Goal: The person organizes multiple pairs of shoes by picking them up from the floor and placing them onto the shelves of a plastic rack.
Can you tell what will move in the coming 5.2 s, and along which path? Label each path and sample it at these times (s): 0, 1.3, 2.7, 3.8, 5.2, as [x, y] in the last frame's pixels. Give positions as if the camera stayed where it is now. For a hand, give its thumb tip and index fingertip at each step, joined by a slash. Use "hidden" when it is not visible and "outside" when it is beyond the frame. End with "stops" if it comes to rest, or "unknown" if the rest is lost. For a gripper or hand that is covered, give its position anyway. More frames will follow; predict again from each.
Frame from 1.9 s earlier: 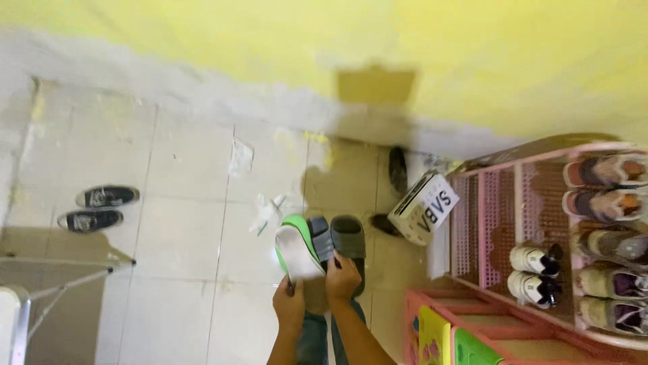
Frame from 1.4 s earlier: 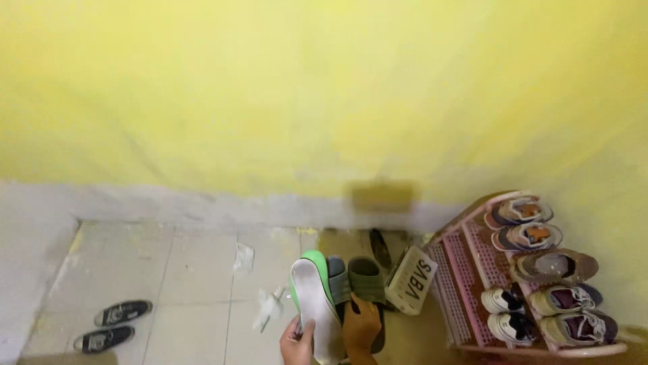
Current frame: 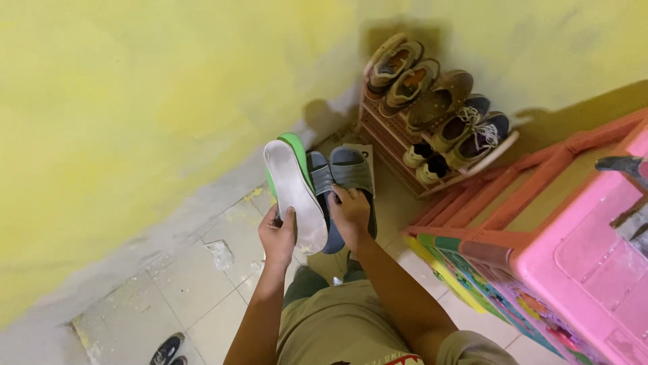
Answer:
green and white sandals: [294, 193] [331, 150] [359, 137] [366, 129] [351, 141]
pair of gray slides: [342, 193] [356, 162] [393, 140] [387, 137] [399, 118]
left hand: [291, 209]/[289, 201] [314, 160]/[318, 154] [344, 140]/[348, 136] [355, 128]/[358, 126] [341, 140]/[343, 139]
right hand: [333, 193]/[333, 186] [352, 178]/[358, 173] [370, 161]/[376, 158] [368, 152]/[372, 150] [398, 120]/[404, 117]

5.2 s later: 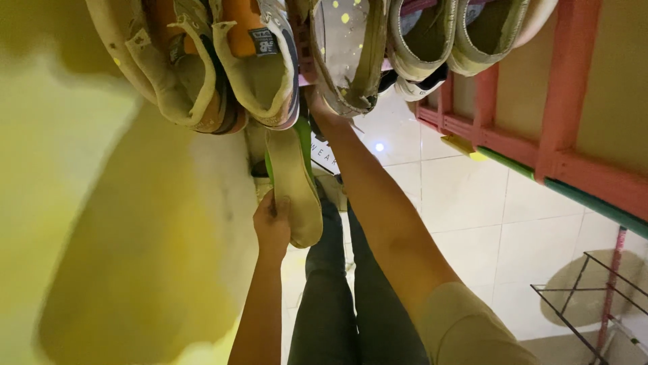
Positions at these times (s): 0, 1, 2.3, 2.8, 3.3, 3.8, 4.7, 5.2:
green and white sandals: [293, 177] [271, 170] [262, 134] hidden hidden hidden hidden hidden
left hand: [284, 199]/[282, 187] [266, 190]/[264, 179] [258, 140]/[247, 132] [263, 131]/[254, 124] [260, 129]/[249, 124] [264, 125]/[260, 128] [277, 181]/[264, 163] [284, 261]/[267, 233]
right hand: [299, 71]/[298, 56] [301, 191]/[304, 173] [275, 109]/[281, 95] [281, 113]/[290, 99] [279, 104]/[290, 90] [307, 114]/[313, 109] [300, 168]/[301, 146] [307, 235]/[310, 199]

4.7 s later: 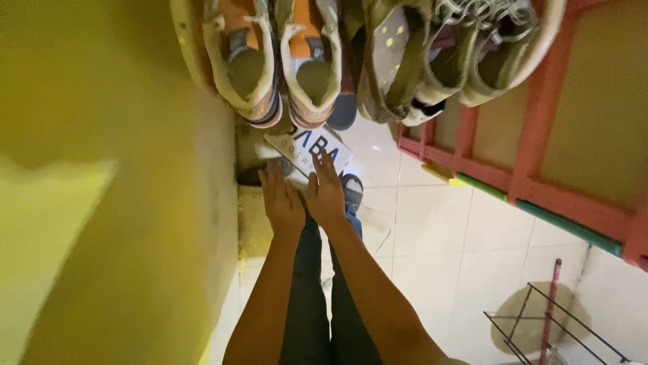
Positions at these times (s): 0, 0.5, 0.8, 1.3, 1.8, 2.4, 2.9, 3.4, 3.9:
left hand: [288, 182]/[278, 163] [307, 251]/[293, 223] [314, 297]/[297, 264] [320, 345]/[297, 308] outside/[309, 338] outside outside outside outside
right hand: [312, 172]/[314, 152] [326, 230]/[335, 195] [345, 276]/[352, 238] [384, 296]/[383, 260] [403, 304]/[387, 278] outside/[389, 356] outside outside outside/[468, 348]

